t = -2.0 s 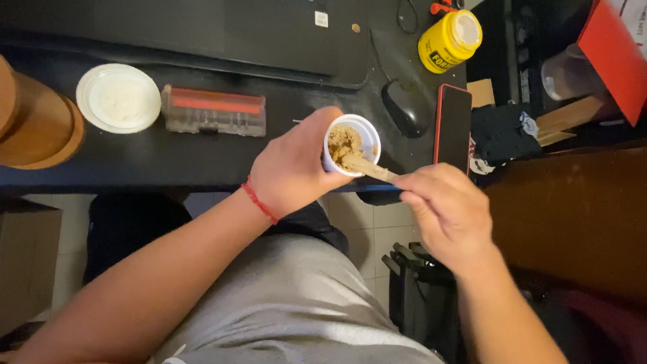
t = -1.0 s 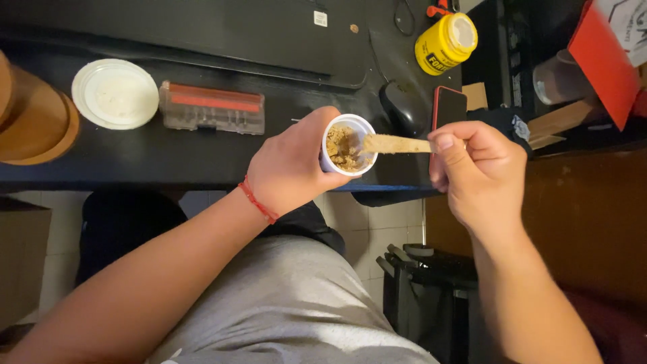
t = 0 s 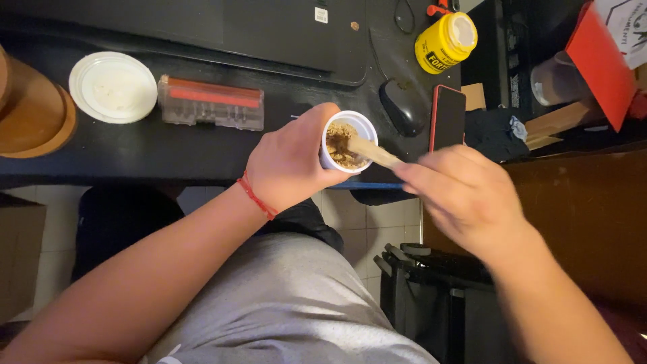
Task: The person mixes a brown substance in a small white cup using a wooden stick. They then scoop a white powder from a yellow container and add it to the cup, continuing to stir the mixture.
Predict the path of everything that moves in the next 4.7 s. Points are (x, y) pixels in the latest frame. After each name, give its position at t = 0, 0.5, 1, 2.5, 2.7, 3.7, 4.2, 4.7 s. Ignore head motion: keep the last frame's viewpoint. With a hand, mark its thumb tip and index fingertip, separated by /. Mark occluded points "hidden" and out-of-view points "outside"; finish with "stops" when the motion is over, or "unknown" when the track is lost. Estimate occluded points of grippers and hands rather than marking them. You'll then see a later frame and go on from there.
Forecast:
small white plastic cup: (348, 143) (348, 143) (355, 138) (355, 138) (354, 136) (371, 137) stops
flat wooden stirring stick: (380, 156) (373, 177) (382, 134) (387, 118) (392, 106) (510, 171) (549, 184) (532, 112)
yellow jar with white contents: (446, 42) (446, 42) (446, 42) (446, 42) (446, 42) (446, 42) (439, 45) (446, 27)
left hand: (354, 169)/(338, 130) (353, 164)/(335, 138) (368, 168)/(355, 120) (359, 162)/(349, 118) (356, 165)/(347, 122) (454, 77)/(469, 7) (446, 72)/(458, 25) (471, 47)/outside
right hand: (416, 179)/(397, 169) (406, 204)/(393, 187) (417, 125)/(407, 123) (407, 88)/(415, 112) (406, 75)/(412, 98) (533, 189)/(530, 181) (566, 216)/(564, 206) (543, 161)/(542, 157)

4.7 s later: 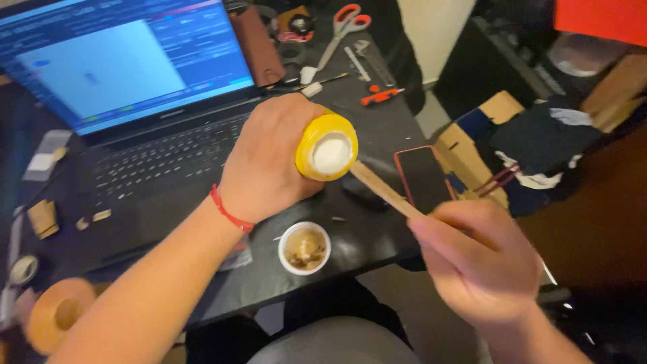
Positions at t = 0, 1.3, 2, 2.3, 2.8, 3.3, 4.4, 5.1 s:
flat wooden stirring stick: (387, 193) (305, 212) (324, 216) (319, 218) (311, 209) (296, 214) (300, 191) (289, 196)
yellow jar with white contents: (323, 148) (284, 188) (288, 191) (291, 193) (276, 187) (255, 187) (249, 187) (243, 194)
left hand: (329, 163)/(328, 126) (303, 200)/(276, 170) (297, 195)/(282, 173) (306, 201)/(288, 175) (278, 208)/(262, 162) (265, 207)/(233, 163) (260, 206)/(225, 162) (257, 208)/(222, 170)
right hand: (424, 226)/(416, 226) (327, 227)/(313, 221) (342, 223)/(335, 210) (336, 217)/(326, 217) (339, 211)/(335, 207) (315, 218)/(320, 214) (330, 201)/(329, 204) (309, 209)/(320, 218)

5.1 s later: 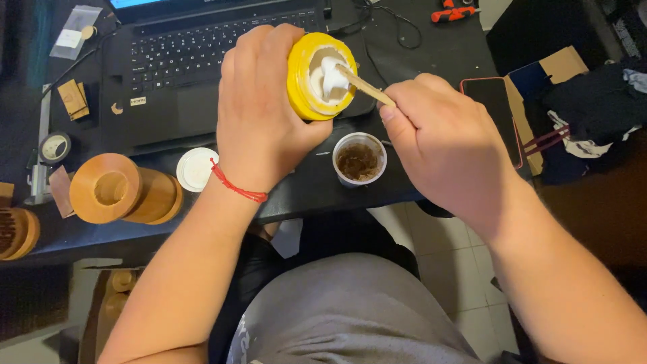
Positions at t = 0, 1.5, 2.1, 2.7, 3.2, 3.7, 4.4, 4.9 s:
small white plastic cup: (359, 160) (359, 160) (359, 160) (359, 160) (359, 160) (361, 179) (360, 177) (354, 173)
flat wooden stirring stick: (368, 89) (382, 61) (428, 121) (407, 160) (400, 165) (377, 171) (373, 174) (366, 168)
yellow jar with white contents: (318, 78) (320, 81) (350, 30) (461, 43) (443, 48) stops
left hand: (325, 102)/(302, 40) (340, 110)/(307, 44) (368, 68)/(343, 34) (448, 78)/(459, 20) (320, 143)/(340, 69) (364, 179)/(363, 156) (364, 184)/(359, 166) (366, 179)/(344, 177)
right hand: (389, 107)/(397, 121) (396, 83)/(396, 128) (449, 142)/(460, 192) (423, 177)/(449, 194) (419, 175)/(439, 181) (389, 180)/(381, 169) (393, 195)/(379, 174) (385, 185)/(370, 164)

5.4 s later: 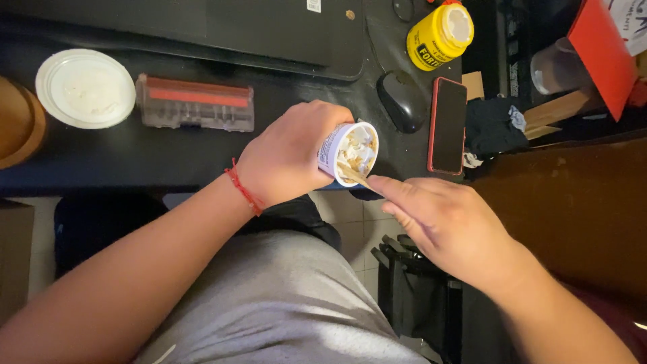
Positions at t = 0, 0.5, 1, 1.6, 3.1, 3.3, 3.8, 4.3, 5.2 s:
small white plastic cup: (348, 154) (347, 154) (344, 151) (338, 142) (343, 160) (345, 164) (343, 164) (344, 153) (345, 154)
flat wooden stirring stick: (357, 178) (368, 189) (361, 166) (345, 136) (364, 151) (351, 180) (367, 182) (363, 174) (370, 149)
left hand: (345, 165)/(325, 156) (343, 160)/(323, 158) (332, 168)/(343, 133) (333, 167)/(337, 138) (337, 167)/(336, 151) (331, 164)/(332, 157) (347, 177)/(341, 154) (332, 169)/(346, 137) (322, 172)/(350, 126)
right hand: (390, 209)/(374, 179) (380, 205)/(365, 194) (409, 188)/(367, 163) (376, 151)/(364, 148) (376, 163)/(379, 160) (363, 181)/(368, 188) (379, 195)/(374, 182) (394, 187)/(378, 175) (389, 153)/(383, 150)

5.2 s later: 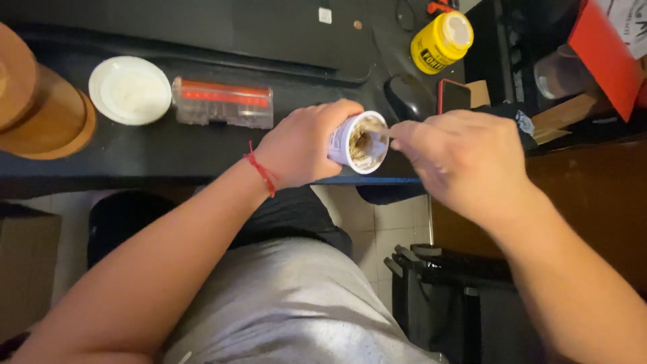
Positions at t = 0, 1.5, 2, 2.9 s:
small white plastic cup: (358, 142) (361, 159) (359, 149) (357, 149)
flat wooden stirring stick: (382, 133) (366, 186) (388, 145) (381, 128)
left hand: (337, 161)/(362, 116) (352, 156)/(354, 142) (340, 163)/(360, 124) (338, 173)/(360, 130)
right hand: (399, 137)/(394, 134) (372, 189)/(373, 210) (422, 164)/(413, 152) (411, 123)/(404, 103)

